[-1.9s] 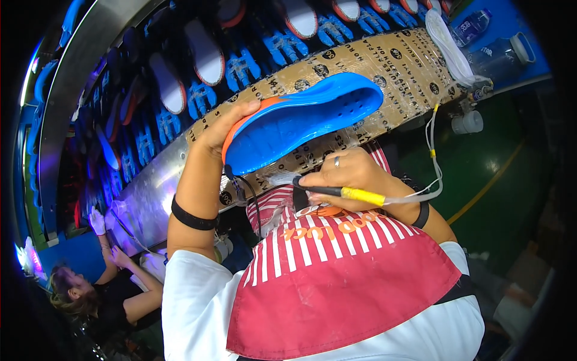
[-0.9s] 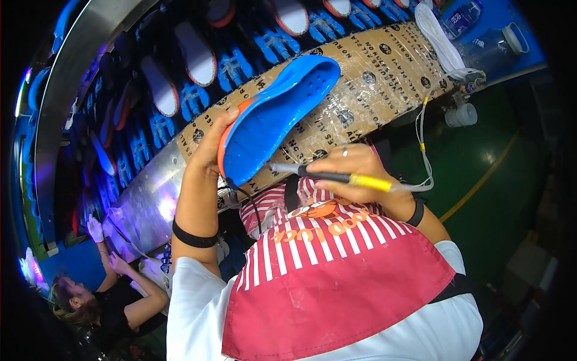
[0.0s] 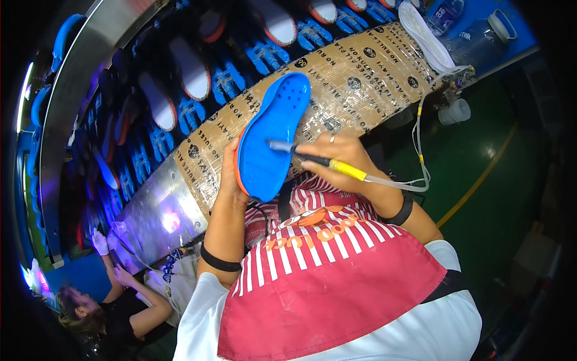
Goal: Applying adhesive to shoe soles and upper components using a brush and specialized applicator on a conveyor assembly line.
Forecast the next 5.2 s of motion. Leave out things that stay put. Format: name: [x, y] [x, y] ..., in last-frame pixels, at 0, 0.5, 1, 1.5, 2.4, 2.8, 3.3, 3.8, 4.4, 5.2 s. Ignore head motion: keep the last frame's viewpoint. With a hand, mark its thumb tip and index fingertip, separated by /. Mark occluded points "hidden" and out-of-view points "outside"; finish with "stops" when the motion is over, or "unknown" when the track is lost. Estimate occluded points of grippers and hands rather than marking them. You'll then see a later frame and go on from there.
glue brush with black and yellow handle: [319, 160] [381, 126] [451, 129] [477, 152] [463, 165] [426, 169] [404, 157] [396, 151] [300, 191] [295, 216]
blue shoe sole with orange trim: [272, 137] [253, 105] outside hidden hidden hidden hidden hidden hidden hidden
blue shoe sole with orange trim: [66, 38] [66, 38] [66, 38] [66, 38] [66, 38] [64, 31] [64, 64] [159, 85] [279, 109] [229, 108]
left hand: [237, 135]/[264, 129] [236, 135]/[196, 108] unknown
right hand: [307, 166]/[301, 148] [367, 135]/[367, 115] [443, 135]/[442, 117] [473, 156]/[473, 142] [458, 169]/[456, 154] [420, 176]/[415, 159] [395, 164]/[390, 146] [390, 155]/[381, 140] [292, 181]/[280, 165] [287, 222]/[275, 208]

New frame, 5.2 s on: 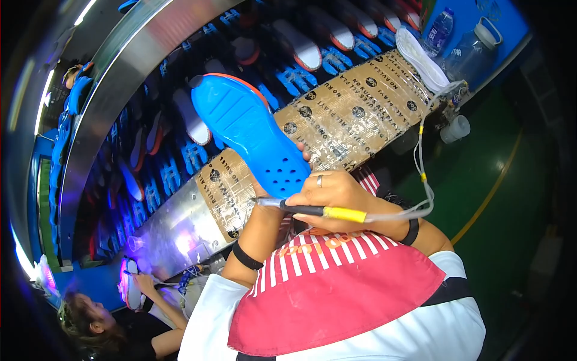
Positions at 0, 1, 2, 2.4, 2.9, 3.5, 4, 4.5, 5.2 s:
glue brush with black and yellow handle: [308, 209] [304, 219] [324, 190] [336, 164] [301, 162] [268, 185] [272, 186] [282, 193] [293, 207]
blue shoe sole with orange trim: [250, 134] [303, 165] [272, 149] [261, 173] [263, 159] [254, 143] [241, 140] [225, 134] [223, 134]
left hand: [248, 155]/[287, 138] [280, 160]/[286, 170] [253, 151]/[268, 156] [234, 172]/[269, 159] [234, 175]/[273, 160] [233, 170]/[259, 147] [221, 166]/[259, 138] [206, 160]/[244, 131] [197, 158]/[236, 129]
right hand: [302, 215]/[294, 202] [300, 220]/[289, 218] [318, 197]/[310, 189] [329, 172]/[324, 158] [291, 168]/[286, 157] [263, 184]/[253, 171] [265, 192]/[257, 180] [274, 198]/[266, 186] [288, 218]/[276, 209]

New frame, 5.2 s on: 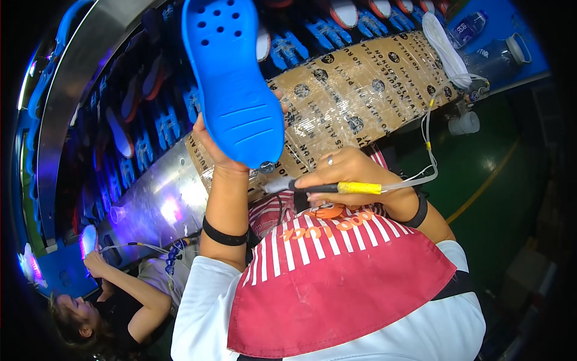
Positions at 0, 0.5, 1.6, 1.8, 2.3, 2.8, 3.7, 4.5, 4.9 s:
glue brush with black and yellow handle: [323, 188] [315, 180] [316, 157] [329, 147] [345, 144] [473, 112] [488, 139] [460, 141] [442, 146]
blue shoe sole with orange trim: [234, 81] [303, 100] [296, 135] [303, 134] [284, 116] outside hidden hidden hidden
blue shoe sole with orange trim: hidden hidden hidden hidden [79, 8] [79, 8] [79, 8] [84, 5] [86, 30]
left hand: [195, 111]/[253, 78] [248, 93]/[280, 88] [263, 122]/[284, 127] [268, 124]/[291, 128] [253, 112]/[289, 109] outside/[379, 8] unknown
right hand: [314, 201]/[301, 188] [306, 185]/[297, 175] [306, 169]/[302, 155] [323, 153]/[319, 144] [336, 150]/[334, 133] [468, 114]/[467, 103] [488, 139]/[483, 131] [458, 142]/[454, 131] [436, 146]/[431, 133]

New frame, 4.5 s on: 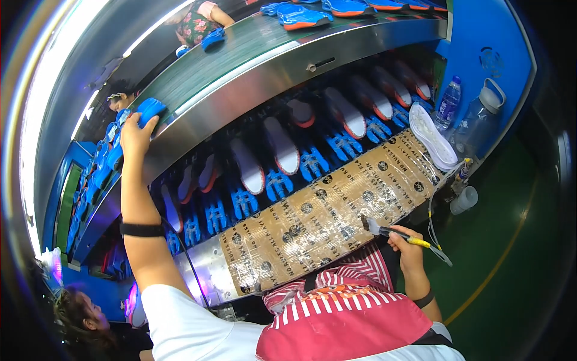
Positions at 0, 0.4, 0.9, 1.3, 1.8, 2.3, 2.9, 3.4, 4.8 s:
glue brush with black and yellow handle: [395, 234] [369, 241] [358, 248] [329, 243] [305, 261] [307, 255] [302, 272] [296, 272] [315, 255]
blue shoe sole with orange trim: [149, 112] [154, 139] [182, 171] [284, 208] [303, 218] [284, 213] [265, 195] [324, 220] [266, 227]
left hand: [154, 116]/[139, 115] [128, 179]/[143, 151] [159, 209]/[187, 179] [260, 233]/[293, 224] [289, 241]/[312, 234] [274, 234]/[302, 225] [254, 224]/[291, 216] [285, 228]/[296, 234] [241, 233]/[267, 225]
right hand: [391, 235]/[391, 227] [363, 243]/[363, 234] [353, 249]/[353, 240] [321, 246]/[319, 234] [300, 257]/[297, 247] [299, 259]/[296, 249] [296, 275]/[290, 265] [295, 275]/[287, 268] [311, 261]/[307, 251]

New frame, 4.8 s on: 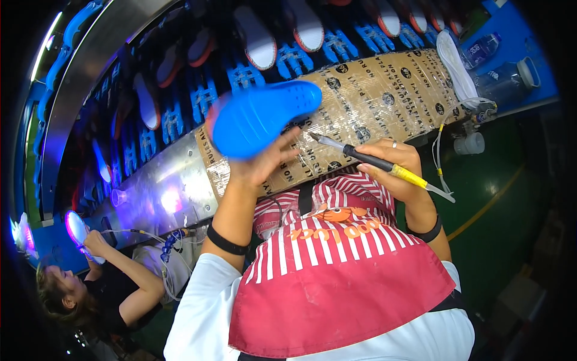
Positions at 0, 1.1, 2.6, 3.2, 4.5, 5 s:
glue brush with black and yellow handle: [371, 160] [329, 134] [325, 173] [333, 177] [341, 148] [359, 132]
blue shoe sole with orange trim: [261, 117] [302, 102] [255, 69] [318, 85] [315, 135] [294, 122]
left hand: [235, 120]/[276, 109] [274, 123]/[307, 102] [222, 102]/[273, 66] [250, 93]/[289, 80] [278, 121]/[300, 125] [259, 116]/[303, 112]
right hand: [362, 170]/[359, 151] [322, 127]/[323, 107] [314, 183]/[307, 164] [319, 190]/[310, 175] [335, 152]/[332, 142] [349, 139]/[349, 122]

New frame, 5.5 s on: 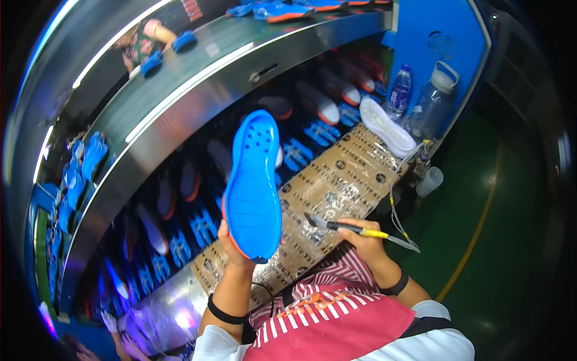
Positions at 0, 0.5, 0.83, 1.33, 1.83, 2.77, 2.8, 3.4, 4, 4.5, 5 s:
glue brush with black and yellow handle: [347, 227] [398, 216] [404, 219] [387, 225] [349, 246] [275, 274] [272, 279] [283, 282] [282, 294] [277, 291] [284, 296]
blue shoe sole with orange trim: [253, 188] [243, 25] [249, 25] [249, 25] [249, 25] hidden hidden hidden hidden hidden hidden
blue shoe sole with orange trim: [94, 155] [94, 155] [94, 155] [98, 142] [121, 175] [280, 224] [278, 225] [243, 228] [220, 216] [293, 228] [288, 254]
left hand: [219, 215]/[257, 188] [228, 17]/[265, 16] [265, 20]/[260, 21] [105, 135]/[84, 134] [84, 235]/[87, 209] [262, 260]/[285, 248] [259, 261]/[283, 248] [229, 258]/[265, 242] [214, 252]/[248, 234] [252, 247]/[266, 253] [261, 259]/[265, 265]
right hand: [340, 232]/[338, 222] [393, 220]/[391, 211] [399, 221]/[396, 213] [382, 227]/[379, 221] [343, 250]/[341, 242] [271, 266]/[264, 257] [271, 271]/[264, 262] [274, 287]/[267, 278] [277, 300]/[267, 291] [274, 294]/[265, 290] [282, 299]/[273, 296]

